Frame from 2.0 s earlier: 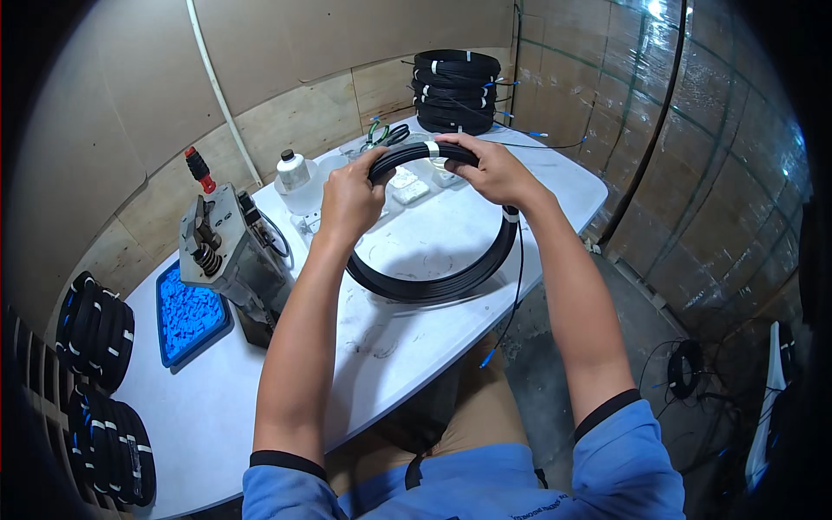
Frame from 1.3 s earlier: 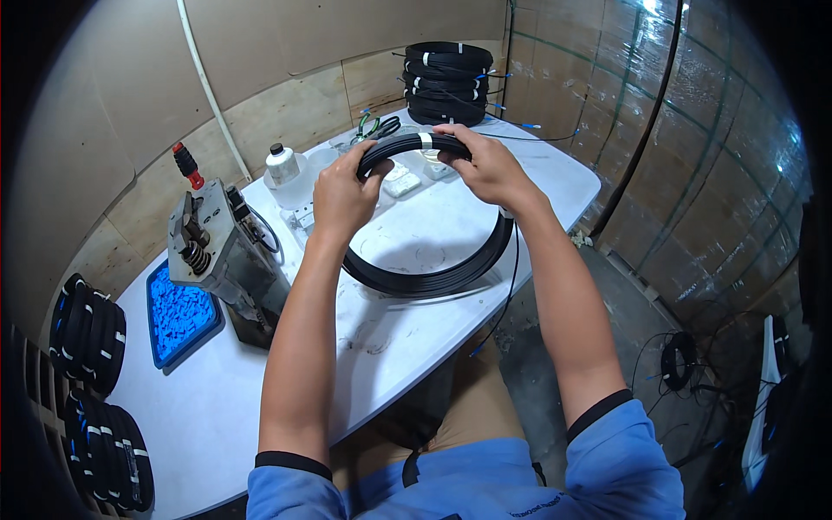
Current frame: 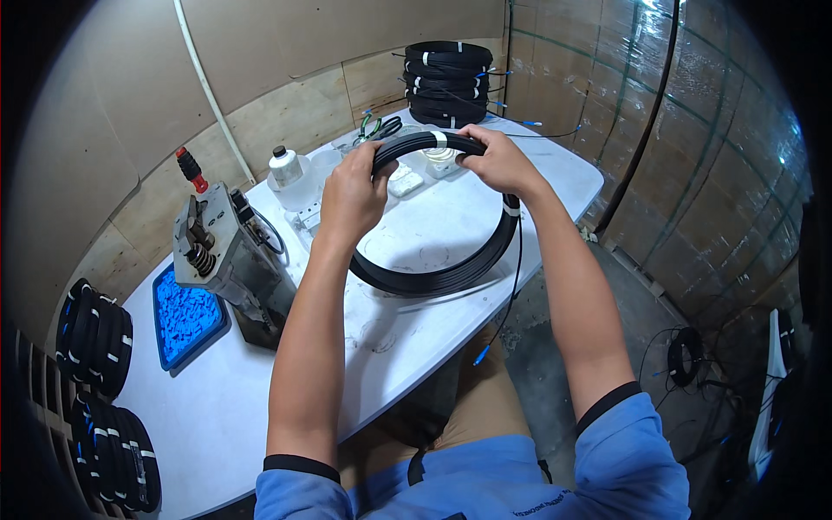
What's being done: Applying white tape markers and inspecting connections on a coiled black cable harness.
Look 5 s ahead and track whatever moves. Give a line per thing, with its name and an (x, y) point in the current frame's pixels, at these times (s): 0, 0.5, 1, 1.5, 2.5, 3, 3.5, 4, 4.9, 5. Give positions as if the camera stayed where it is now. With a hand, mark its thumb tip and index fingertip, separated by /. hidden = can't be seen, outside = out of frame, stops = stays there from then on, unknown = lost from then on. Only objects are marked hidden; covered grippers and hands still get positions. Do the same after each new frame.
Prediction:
left hand: (390, 165)/(380, 152) (383, 167)/(372, 154) (378, 170)/(366, 156) (369, 174)/(366, 151) (371, 169)/(361, 156) stops
right hand: (459, 162)/(454, 147) (451, 169)/(444, 150) (444, 164)/(448, 156) (453, 162)/(449, 152) (468, 169)/(439, 135) (418, 154)/(428, 131) (413, 153)/(442, 143) (419, 151)/(445, 142) (422, 152)/(439, 137) (430, 157)/(438, 137)

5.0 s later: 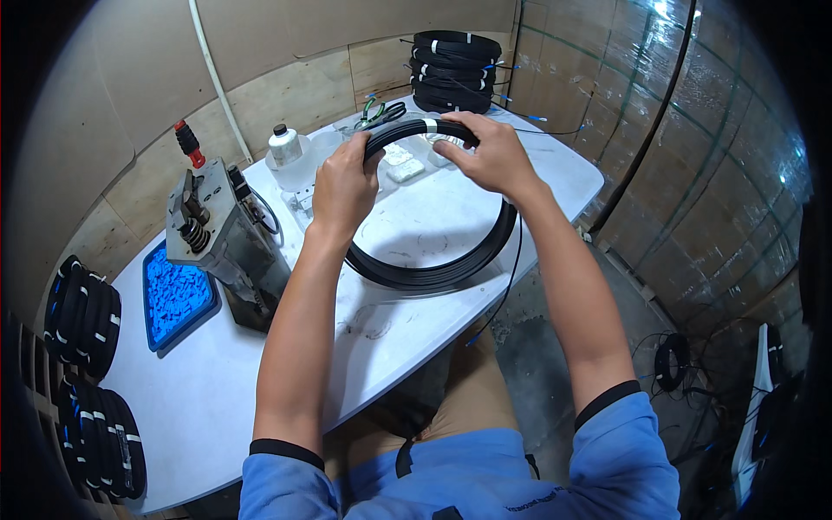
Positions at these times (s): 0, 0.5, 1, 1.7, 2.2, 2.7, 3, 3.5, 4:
black cable coil with white tape bands: (428, 204) (430, 202) (452, 128) (462, 120) (436, 142) (412, 198) stops
left hand: (380, 152)/(370, 137) (387, 157)/(371, 130) (504, 277)/(507, 289) (406, 172)/(395, 169) (361, 131)/(359, 126) (376, 153)/(370, 142) (382, 152)/(377, 141) (379, 151)/(372, 125) (393, 155)/(390, 129)
right hand: (442, 142)/(451, 123) (471, 155)/(468, 138) (518, 112)/(523, 100) (534, 166)/(538, 166) (500, 175)/(503, 171) (456, 166)/(469, 133) (448, 156)/(454, 135) (454, 147)/(465, 130) (440, 113)/(445, 80)

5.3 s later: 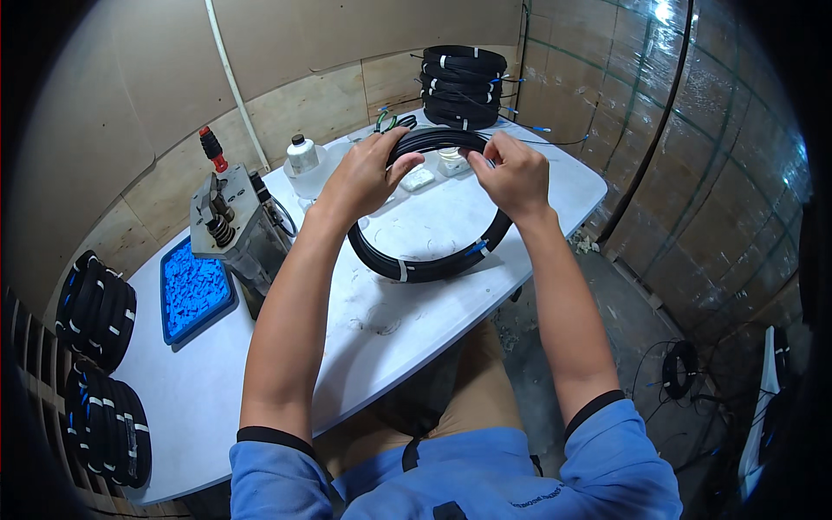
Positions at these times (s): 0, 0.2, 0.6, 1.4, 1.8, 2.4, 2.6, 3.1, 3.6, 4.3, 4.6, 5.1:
left hand: (420, 158)/(405, 130) (420, 158)/(407, 132) (414, 155)/(401, 130) (414, 153)/(400, 132) (411, 156)/(397, 132) (405, 156)/(397, 131) (385, 161)/(389, 145) (392, 171)/(387, 149) (388, 168)/(383, 149) (406, 157)/(403, 143) (407, 163)/(401, 145) (415, 169)/(398, 148)
right hand: (473, 159)/(490, 157) (466, 148)/(476, 110) (467, 166)/(464, 138) (487, 161)/(471, 140) (479, 163)/(471, 144) (464, 158)/(449, 131) (450, 163)/(454, 135) (441, 159)/(453, 138) (461, 159)/(456, 135) (447, 161)/(451, 135) (438, 160)/(446, 137) (436, 163)/(438, 137)

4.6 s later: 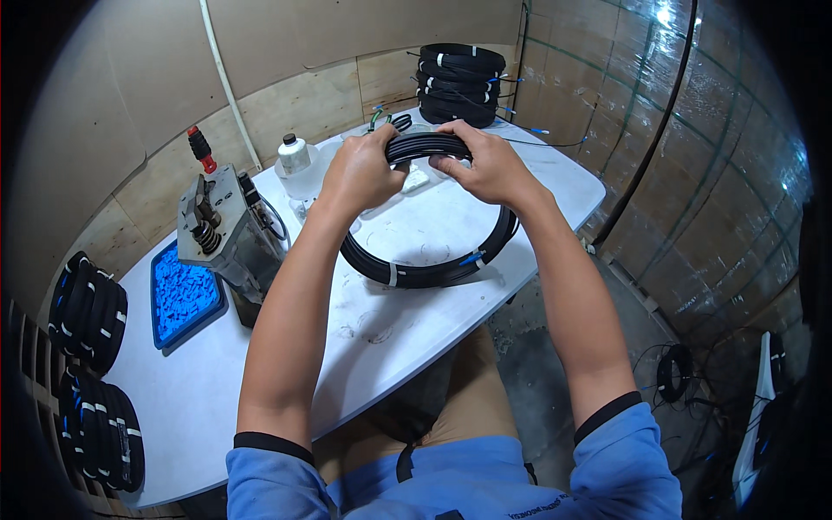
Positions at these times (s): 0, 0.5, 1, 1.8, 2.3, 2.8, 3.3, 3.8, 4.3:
left hand: (400, 165)/(394, 146) (408, 172)/(391, 150) (409, 165)/(389, 156) (407, 168)/(393, 159) (397, 169)/(386, 158) (409, 161)/(402, 148) (413, 154)/(412, 140) (396, 158)/(390, 141) (403, 158)/(402, 143)
right hand: (433, 163)/(441, 139) (430, 166)/(433, 138) (445, 163)/(435, 134) (441, 170)/(446, 141) (440, 168)/(445, 147) (437, 164)/(443, 144) (452, 161)/(468, 136) (449, 133)/(459, 129) (442, 173)/(445, 135)

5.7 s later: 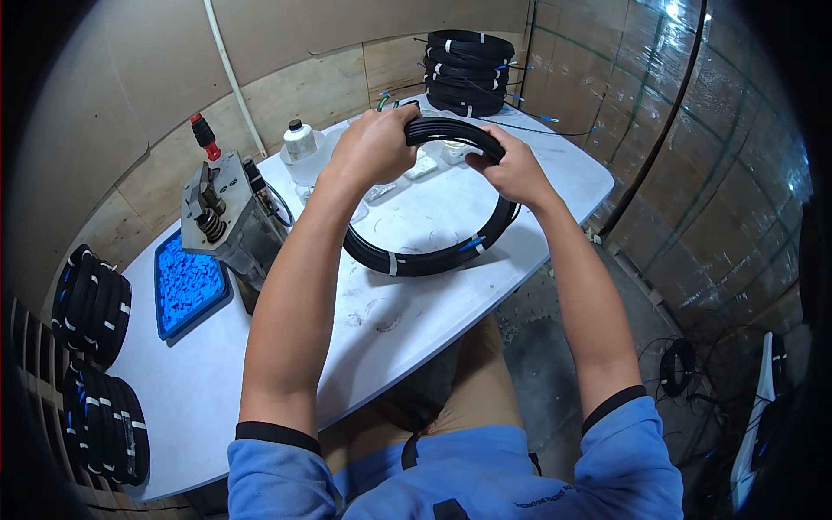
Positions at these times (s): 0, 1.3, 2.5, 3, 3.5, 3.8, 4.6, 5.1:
black cable coil with white tape bands: (429, 196) (426, 198) (422, 197) (414, 187) (420, 185) stops
left hand: (407, 145)/(415, 126) (406, 146)/(403, 132) (408, 146)/(398, 137) (397, 134)/(390, 128) (403, 138)/(396, 130) (398, 142)/(397, 132) (407, 136)/(395, 131) (413, 134)/(404, 128)
right hand: (471, 159)/(471, 139) (467, 157)/(471, 145) (437, 146)/(435, 127) (434, 132)/(432, 118) (444, 138)/(436, 123) (444, 139)/(436, 124) (440, 141)/(434, 127) (450, 138)/(441, 129)

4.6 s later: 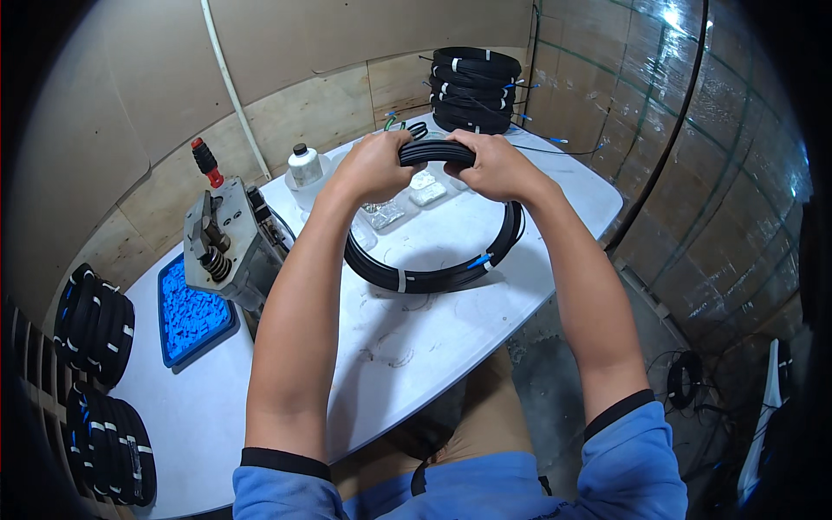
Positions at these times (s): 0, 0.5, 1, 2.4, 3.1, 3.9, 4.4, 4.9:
black cable coil with white tape bands: (432, 216) (436, 213) (435, 213) (436, 217) (433, 209) (432, 216) (446, 225) (444, 227)
white tape roll: hidden hidden hidden hidden (455, 155) (461, 129) (473, 123) (461, 124)
left hand: (419, 165)/(406, 160) (425, 163)/(416, 156) (423, 161)/(414, 154) (425, 164)/(419, 155) (412, 186)/(408, 168) (421, 187)/(426, 145) (439, 193)/(454, 127) (440, 193)/(446, 144)
right hand: (453, 171)/(447, 155) (463, 167)/(453, 157) (457, 161)/(453, 155) (471, 154)/(465, 144) (467, 172)/(466, 176) (490, 117)/(474, 118) (514, 94)/(495, 97) (472, 128)/(473, 91)

